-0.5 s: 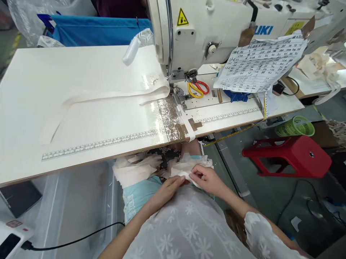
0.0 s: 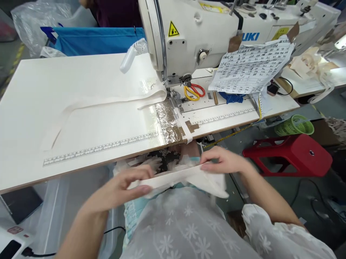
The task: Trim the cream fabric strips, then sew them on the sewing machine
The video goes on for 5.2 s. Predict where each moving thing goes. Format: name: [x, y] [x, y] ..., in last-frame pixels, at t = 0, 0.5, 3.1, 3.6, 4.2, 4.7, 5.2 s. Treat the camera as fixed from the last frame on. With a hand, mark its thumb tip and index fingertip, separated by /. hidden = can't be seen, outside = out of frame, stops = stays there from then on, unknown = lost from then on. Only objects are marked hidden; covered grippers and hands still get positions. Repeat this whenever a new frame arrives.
cream fabric strip: [176, 178] [149, 116] [157, 133] [165, 130] [140, 161] hidden hidden
left hand: [152, 186]/[145, 196] [57, 152]/[61, 144] unknown
right hand: [201, 168]/[203, 170] [236, 110]/[229, 107] [209, 129]/[207, 119] [220, 121]/[222, 113] [199, 151]/[193, 149] [187, 165]/[189, 168] [189, 166]/[185, 164]

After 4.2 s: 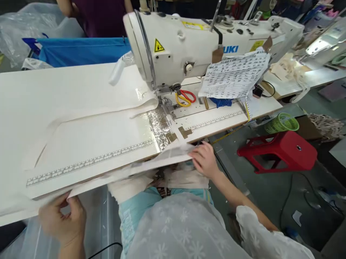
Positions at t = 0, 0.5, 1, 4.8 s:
cream fabric strip: hidden hidden [174, 165] [150, 141]
left hand: [79, 192]/[77, 186] [136, 185]/[137, 179] [167, 164]/[169, 163] unknown
right hand: [194, 156]/[188, 154] [184, 170]/[186, 173] [184, 173]/[181, 171] [204, 130]/[202, 121]

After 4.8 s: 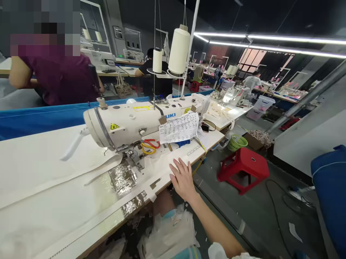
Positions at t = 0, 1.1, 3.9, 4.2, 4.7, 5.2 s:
cream fabric strip: hidden hidden [107, 221] [105, 215] [114, 207] outside
right hand: [171, 174]/[168, 165] [161, 248]/[164, 252] [175, 184]/[169, 174] [170, 180]/[166, 170] [171, 174]/[168, 164] [160, 216]/[155, 217]

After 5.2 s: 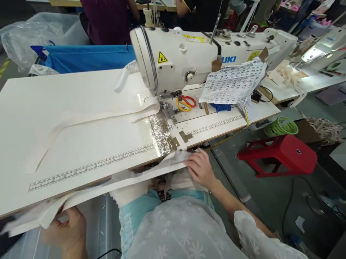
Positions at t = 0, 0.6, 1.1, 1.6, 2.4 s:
cream fabric strip: hidden [175, 179] [174, 174] [174, 187] [139, 126]
left hand: [76, 201]/[74, 197] [167, 187]/[169, 192] [173, 163]/[175, 173] [160, 184]/[165, 189] [17, 166]/[18, 151]
right hand: [189, 165]/[185, 163] [181, 170]/[182, 174] [182, 167]/[183, 173] [171, 181]/[172, 193] [229, 113]/[225, 111]

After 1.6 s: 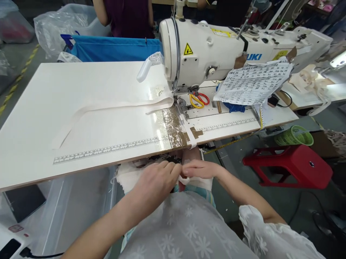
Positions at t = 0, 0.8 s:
cream fabric strip: [184, 178] [156, 116]
left hand: [170, 174]/[174, 179] [51, 138]/[52, 125]
right hand: [182, 172]/[181, 184] [246, 113]/[241, 110]

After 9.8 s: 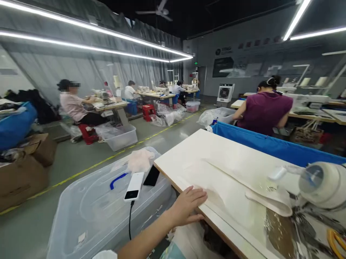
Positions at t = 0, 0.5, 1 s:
cream fabric strip: [259, 248] [250, 256] outside
left hand: [206, 220]/[209, 198] [190, 206]/[191, 204] [176, 197]/[176, 197]

